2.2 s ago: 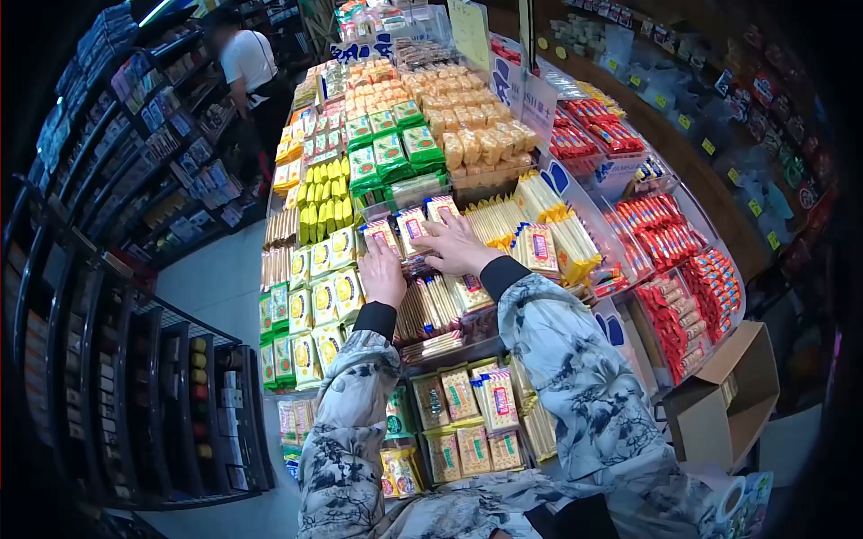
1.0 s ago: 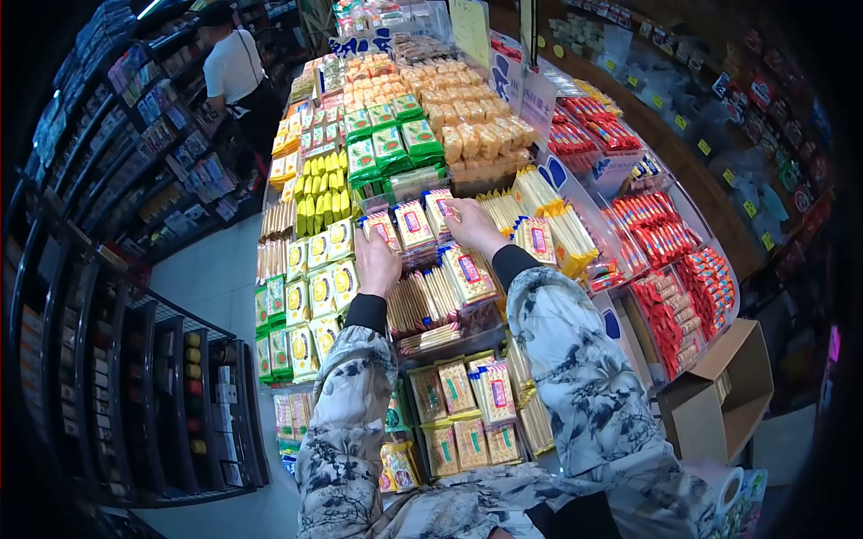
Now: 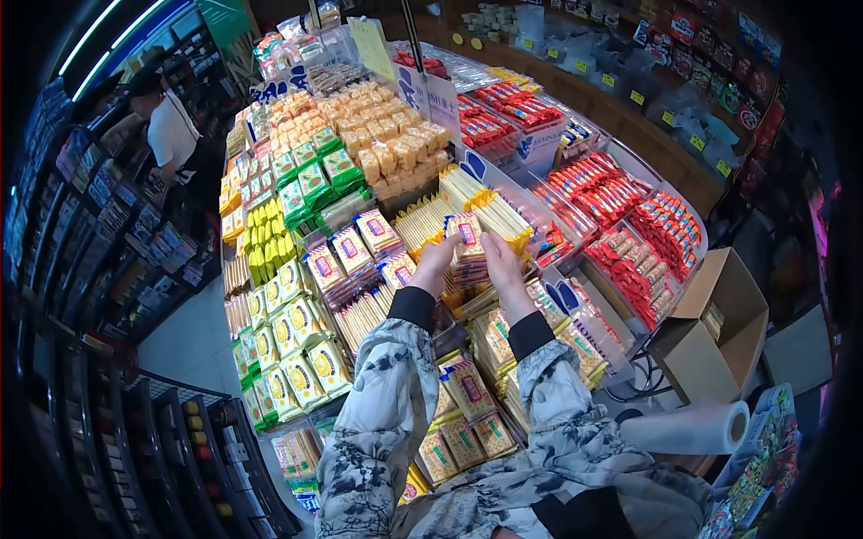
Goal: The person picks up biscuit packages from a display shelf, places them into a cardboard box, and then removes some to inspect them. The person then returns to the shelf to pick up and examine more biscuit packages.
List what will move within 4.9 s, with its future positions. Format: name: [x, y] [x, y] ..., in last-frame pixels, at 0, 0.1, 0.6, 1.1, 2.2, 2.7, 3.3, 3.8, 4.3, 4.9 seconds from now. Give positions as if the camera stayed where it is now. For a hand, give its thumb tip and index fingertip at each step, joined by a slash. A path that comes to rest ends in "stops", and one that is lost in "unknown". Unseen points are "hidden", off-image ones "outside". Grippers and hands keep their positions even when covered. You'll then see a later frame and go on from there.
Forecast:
stack of cracker packs with pink labels: [467, 239] [467, 239] [464, 235] [453, 234] [372, 295] stops
left hand: [456, 234]/[453, 240] [462, 232]/[463, 237] [472, 236]/[472, 243] [451, 250]/[431, 230] [373, 305]/[371, 298] [374, 296]/[379, 295] [376, 298]/[378, 290] [434, 380]/[415, 361] [470, 398]/[468, 400] [457, 401]/[454, 394]
right hand: [483, 233]/[491, 231] [481, 235]/[489, 233] [479, 240]/[472, 239] [469, 257]/[469, 234] [434, 287]/[435, 273] [426, 287]/[425, 274] [422, 291]/[425, 273] [466, 356]/[467, 336] [476, 394]/[487, 375] [470, 400]/[474, 375]

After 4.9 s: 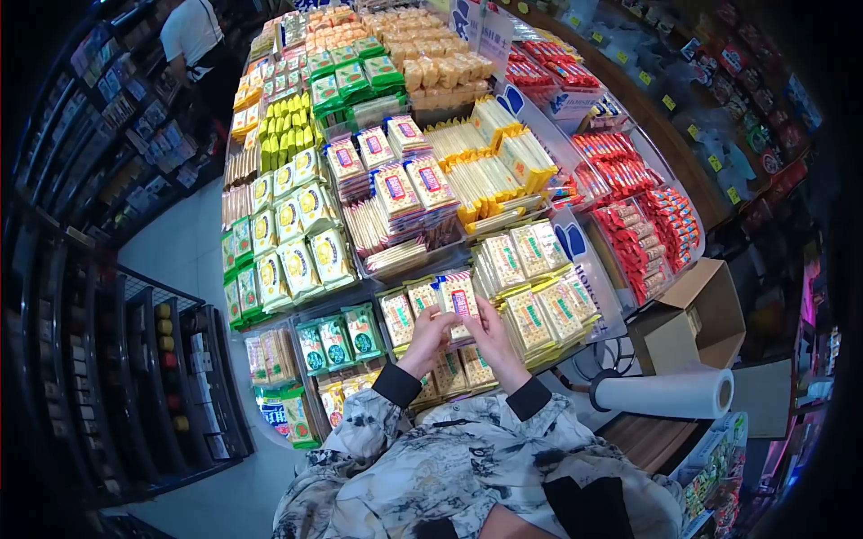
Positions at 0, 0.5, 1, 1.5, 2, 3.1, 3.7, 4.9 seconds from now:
small stack of cracker packs with pink labels: [458, 302] [454, 307] [441, 301] [430, 296] [375, 271] [361, 225] [364, 219] [362, 212]
left hand: [457, 315]/[452, 310] [452, 322]/[446, 307] [444, 314]/[431, 293] [444, 331]/[422, 310] [385, 298]/[379, 291] [365, 235]/[372, 241] [372, 230]/[373, 234] [368, 234]/[367, 236]
right hand: [468, 318]/[475, 295] [463, 300]/[464, 283] [449, 293]/[443, 278] [441, 283]/[436, 267] [382, 265]/[387, 239] [431, 290]/[427, 274] [424, 289]/[419, 274] [410, 310]/[403, 296]

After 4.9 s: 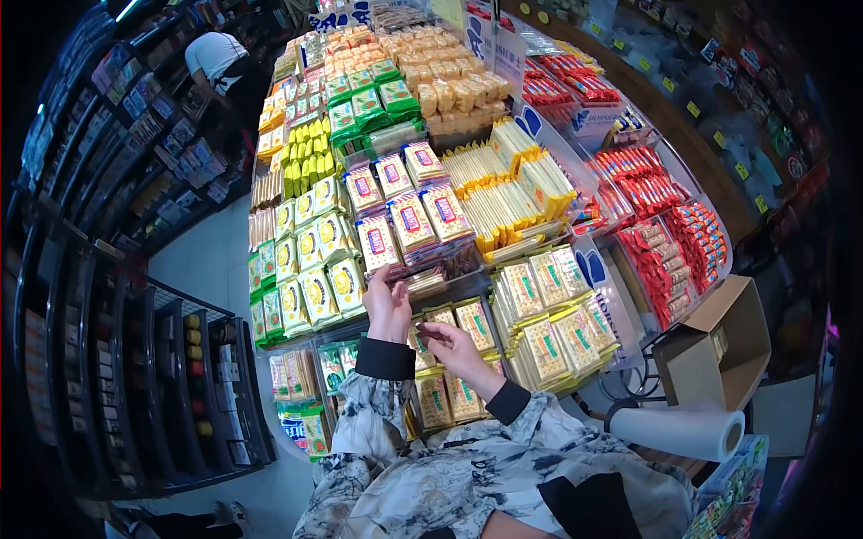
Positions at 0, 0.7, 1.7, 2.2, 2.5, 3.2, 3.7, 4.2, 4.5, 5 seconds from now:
left hand: [384, 265]/[384, 266] [381, 273]/[386, 273] [535, 471]/[544, 463] [619, 486]/[625, 478] [695, 476]/[700, 467] [758, 389]/[758, 385] [707, 361]/[699, 352] [691, 369]/[682, 363] [686, 367]/[680, 361] [687, 373]/[681, 368]
right hand: [424, 340]/[418, 326] [428, 353]/[422, 339] [540, 459]/[539, 447] [624, 467]/[624, 456] [673, 474]/[675, 466] [737, 410]/[741, 403] [732, 393]/[734, 387] stops

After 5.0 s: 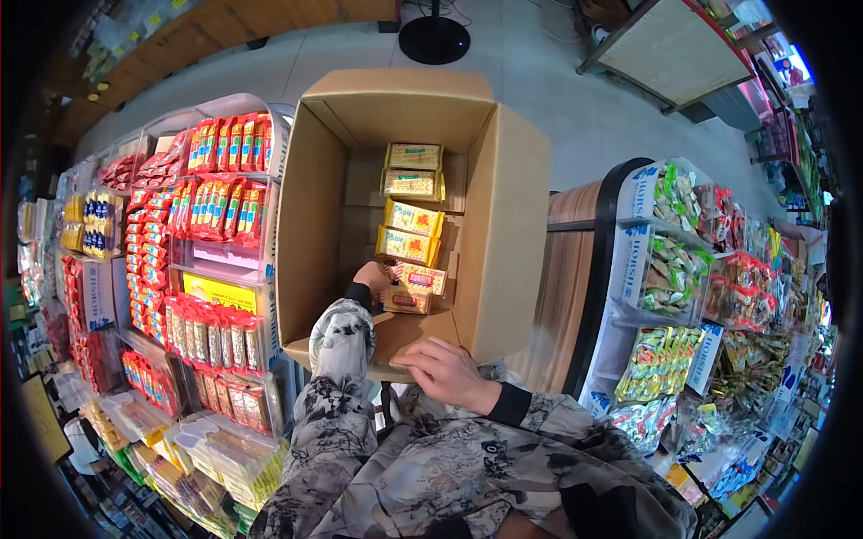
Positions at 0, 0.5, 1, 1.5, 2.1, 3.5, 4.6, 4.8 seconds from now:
cracker pack with pink label and striped end: [419, 279] [421, 279] [416, 277] [407, 277] [415, 278] [424, 419] outside outside
cracker pack with pink label and striped end: [406, 300] [406, 300] [406, 300] [406, 300] [406, 300] [422, 427] outside outside
left hand: [395, 279]/[385, 280] [402, 281]/[397, 280] [394, 276]/[389, 279] [388, 277]/[379, 275] [408, 279]/[397, 283] [411, 456]/[389, 394] outside outside
right hand: [415, 367]/[402, 361] [414, 367]/[402, 362] [415, 367]/[400, 361] [415, 368]/[400, 362] [414, 368]/[399, 361] [436, 390]/[416, 365] outside outside/[312, 538]

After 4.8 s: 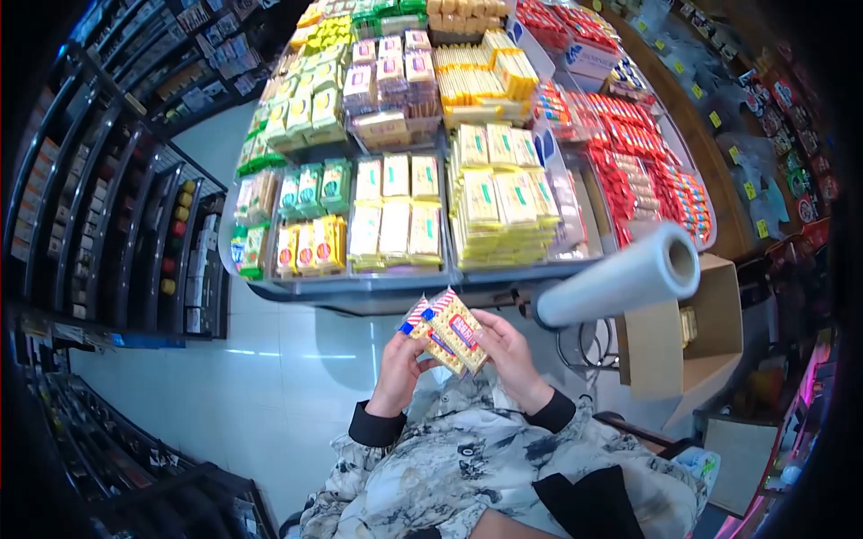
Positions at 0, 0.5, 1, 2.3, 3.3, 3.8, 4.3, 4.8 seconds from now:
cracker pack with pink label and striped end: [458, 330] [438, 244] [375, 170] [383, 39] stops
cracker pack with pink label and striped end: [431, 337] [419, 245] [357, 171] [313, 98] [307, 79] [330, 64] [319, 61] [345, 46]
left hand: [421, 340]/[428, 321] [425, 229]/[425, 221] [361, 162]/[369, 155] [300, 89]/[308, 93] [292, 70]/[300, 73] [313, 63]/[331, 62] [295, 56]/[329, 43] [337, 44]/[342, 40]
right hand: [478, 332]/[471, 315] [454, 245]/[457, 228] [361, 194]/[379, 158] [373, 42]/[386, 36] [325, 62]/[334, 56] [333, 71]/[331, 52] [332, 83]/[319, 55] [354, 58]/[368, 48]

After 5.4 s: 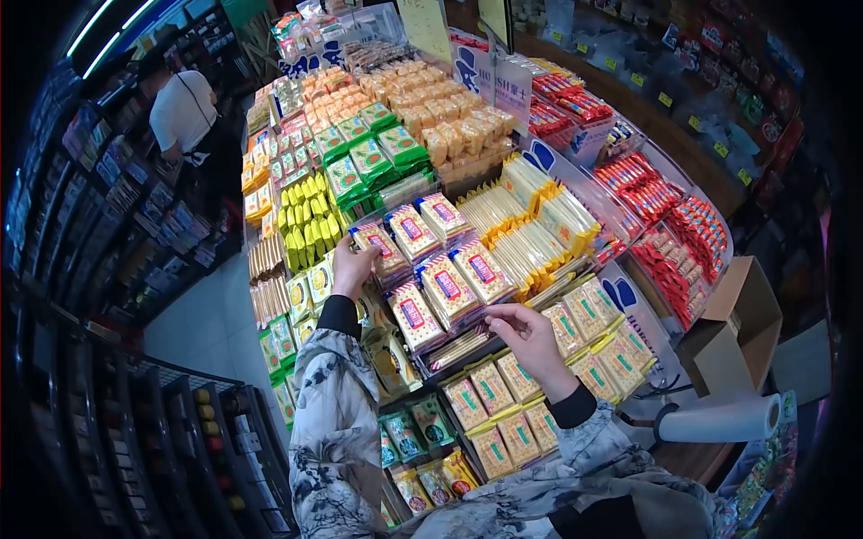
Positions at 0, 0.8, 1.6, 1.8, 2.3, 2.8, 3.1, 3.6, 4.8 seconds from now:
left hand: [377, 247]/[355, 235] [378, 251]/[361, 244] [382, 250]/[363, 245] [384, 251]/[359, 240] [381, 251]/[355, 238] [356, 256]/[335, 235] [362, 396]/[352, 362] [520, 485]/[522, 459] [720, 481]/[728, 468]
right hand: [494, 323]/[489, 311] [477, 224]/[479, 205] [439, 217]/[438, 200] [437, 218]/[438, 198] [437, 218]/[441, 195] [454, 214]/[460, 192] [489, 376]/[484, 360] [525, 496]/[520, 486] [686, 491]/[687, 482]

